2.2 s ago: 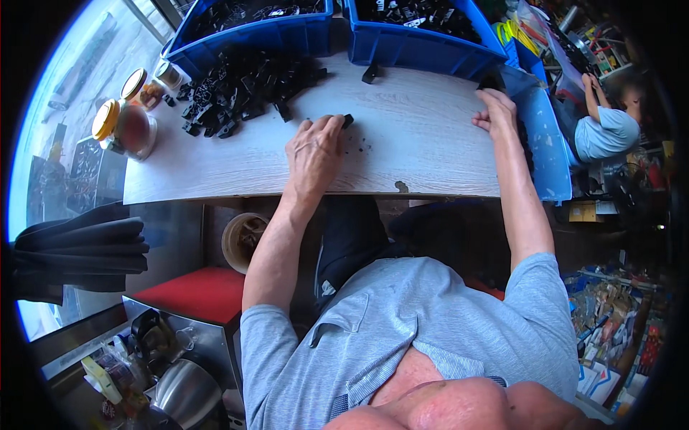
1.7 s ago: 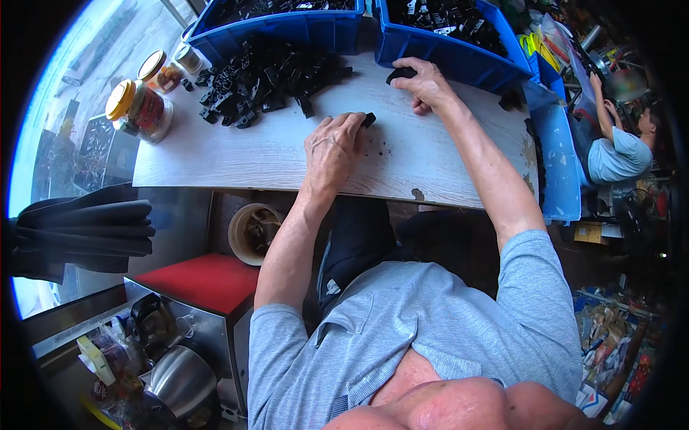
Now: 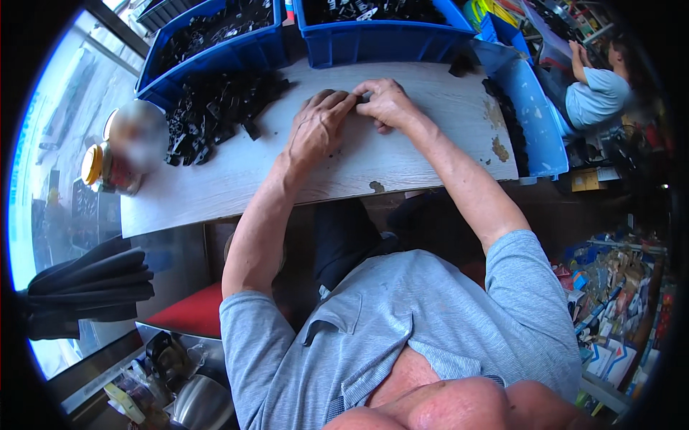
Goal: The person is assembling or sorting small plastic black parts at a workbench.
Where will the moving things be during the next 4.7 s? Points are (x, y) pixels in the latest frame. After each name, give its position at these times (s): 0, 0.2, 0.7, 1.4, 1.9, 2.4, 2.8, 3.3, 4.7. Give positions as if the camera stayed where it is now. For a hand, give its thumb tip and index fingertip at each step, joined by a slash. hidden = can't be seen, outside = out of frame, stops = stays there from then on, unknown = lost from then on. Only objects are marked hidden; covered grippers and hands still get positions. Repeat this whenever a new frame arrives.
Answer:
black plastic housing: (363, 99) (358, 100) (497, 98) hidden hidden hidden hidden hidden hidden
left hand: (339, 118)/(358, 94) (341, 117)/(347, 89) (342, 114)/(342, 102) (341, 114)/(340, 99) (340, 113)/(339, 98) (365, 74)/(362, 49) (386, 18)/outside (371, 13)/outside (385, 17)/outside
right hand: (359, 107)/(354, 97) (364, 106)/(365, 96) (491, 84)/(496, 90) (461, 66)/(467, 65) (504, 90)/(508, 94) (489, 87)/(501, 90) (483, 88)/(495, 92) (481, 87)/(491, 91) (489, 91)/(494, 92)

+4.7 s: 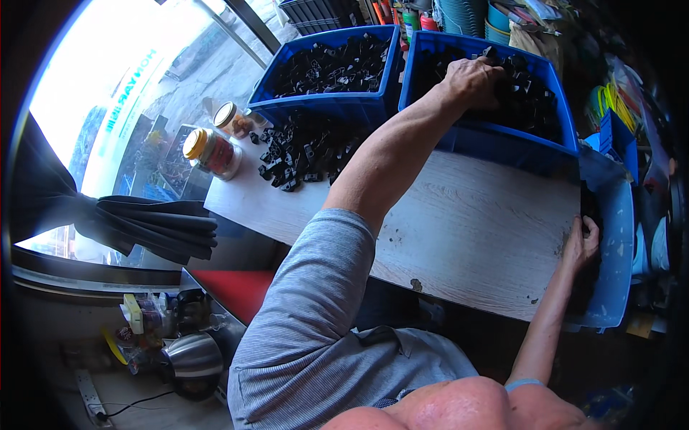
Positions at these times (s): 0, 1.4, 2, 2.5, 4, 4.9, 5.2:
handful of black plastic parts: (495, 71) (493, 69) (491, 54) (500, 172) (485, 178) stops
left hand: (498, 103)/(503, 78) (493, 85)/(496, 64) (492, 66)/(488, 41) (483, 186)/(499, 165) (450, 149)/(469, 140) (489, 125)/(482, 86) (518, 115)/(521, 72)

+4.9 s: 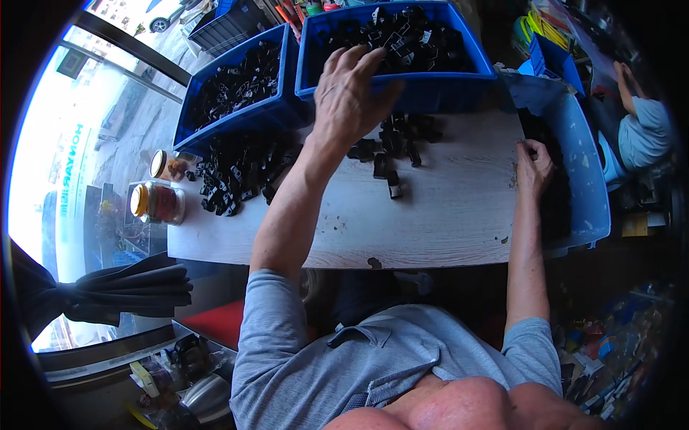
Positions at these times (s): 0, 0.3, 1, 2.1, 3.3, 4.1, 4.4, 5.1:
handful of black plastic parts: hidden hidden (382, 34) (374, 18) (385, 132) hidden hidden hidden
handful of black plastic parts: hidden hidden hidden hidden hidden hidden (432, 45) (415, 44)
left hand: (395, 85)/(376, 51) (428, 65)/(420, 24) (410, 55)/(409, 32) (392, 29)/(384, 9) (412, 146)/(397, 110) (444, 62)/(433, 25) (443, 62)/(430, 40) (427, 57)/(416, 46)

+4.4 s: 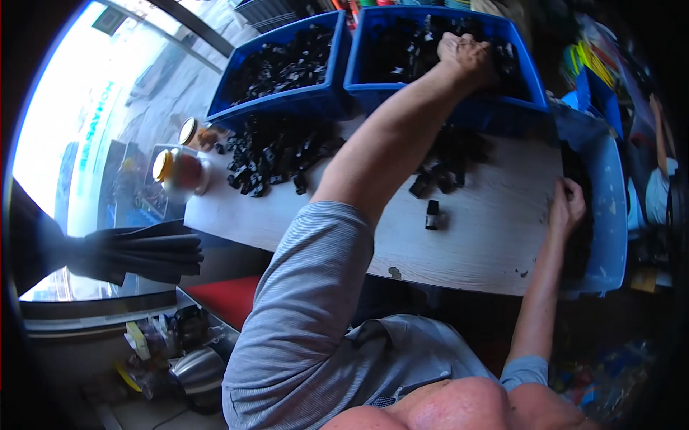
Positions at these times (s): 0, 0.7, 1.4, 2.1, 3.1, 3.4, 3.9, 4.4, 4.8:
handful of black plastic parts: (482, 58) (466, 54) (465, 50) (481, 49) (440, 138) (439, 148) (427, 146) hidden hidden
left hand: (491, 78)/(481, 53) (476, 70)/(466, 56) (474, 67)/(464, 57) (473, 51)/(471, 44) (452, 151)/(461, 137) (450, 154)/(460, 127) (438, 138)/(440, 120) (400, 157)/(382, 125) (429, 149)/(422, 114)

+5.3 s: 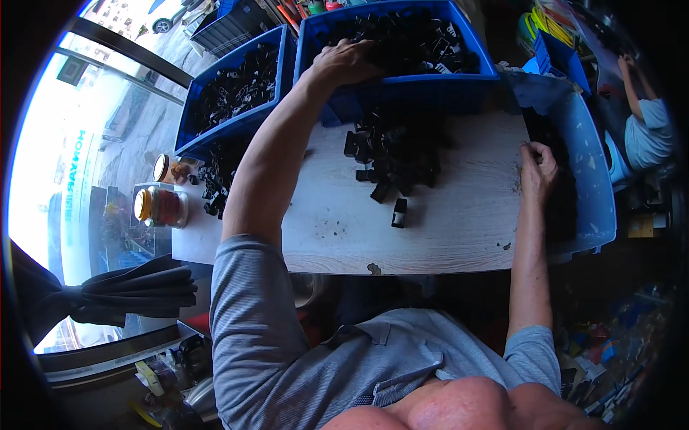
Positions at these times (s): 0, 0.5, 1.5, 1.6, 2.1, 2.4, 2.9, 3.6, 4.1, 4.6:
handful of black plastic parts: hidden (387, 54) (382, 39) (372, 31) (380, 49) (403, 131) (397, 131) (378, 145) hidden hidden
small black plastic insert: (270, 198) (270, 198) (270, 198) (270, 198) (270, 198) (270, 198) (270, 198) (276, 196) (280, 195) (290, 200)
left hand: (382, 71)/(372, 40) (391, 66)/(386, 46) (384, 48)/(382, 26) (382, 39)/(375, 21) (379, 60)/(374, 30) (404, 139)/(411, 112) (410, 140)/(400, 111) (294, 188)/(283, 179) (283, 202)/(277, 193) (295, 204)/(289, 199)

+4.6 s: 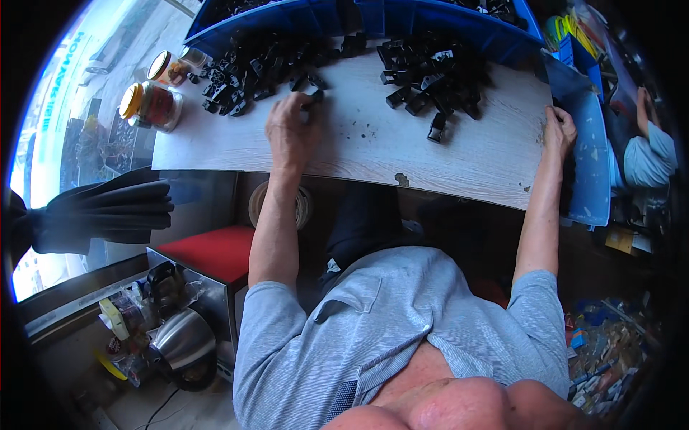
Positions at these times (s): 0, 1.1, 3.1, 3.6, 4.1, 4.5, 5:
black plastic housing: (437, 128) (441, 125) (414, 125) (442, 121) hidden hidden hidden
small black plastic insert: (312, 99) (366, 118) hidden hidden hidden hidden hidden
small black plastic insert: (317, 81) (317, 81) (317, 81) (331, 83) (346, 86) (340, 82) (338, 82)
black plastic housing: hidden hidden hidden hidden (474, 106) (481, 106) (463, 135)
left hand: (313, 107)/(308, 100) (369, 121)/(366, 109) (394, 137)/(415, 117) (344, 87)/(334, 67) (340, 98)/(342, 83) (335, 84)/(332, 75) (442, 144)/(455, 126)
right hand: (548, 105)/(551, 107) (441, 137)/(436, 107) (423, 133)/(419, 115) (445, 130)/(454, 119) (507, 119)/(515, 116) (469, 109)/(479, 105) (469, 132)/(474, 141)

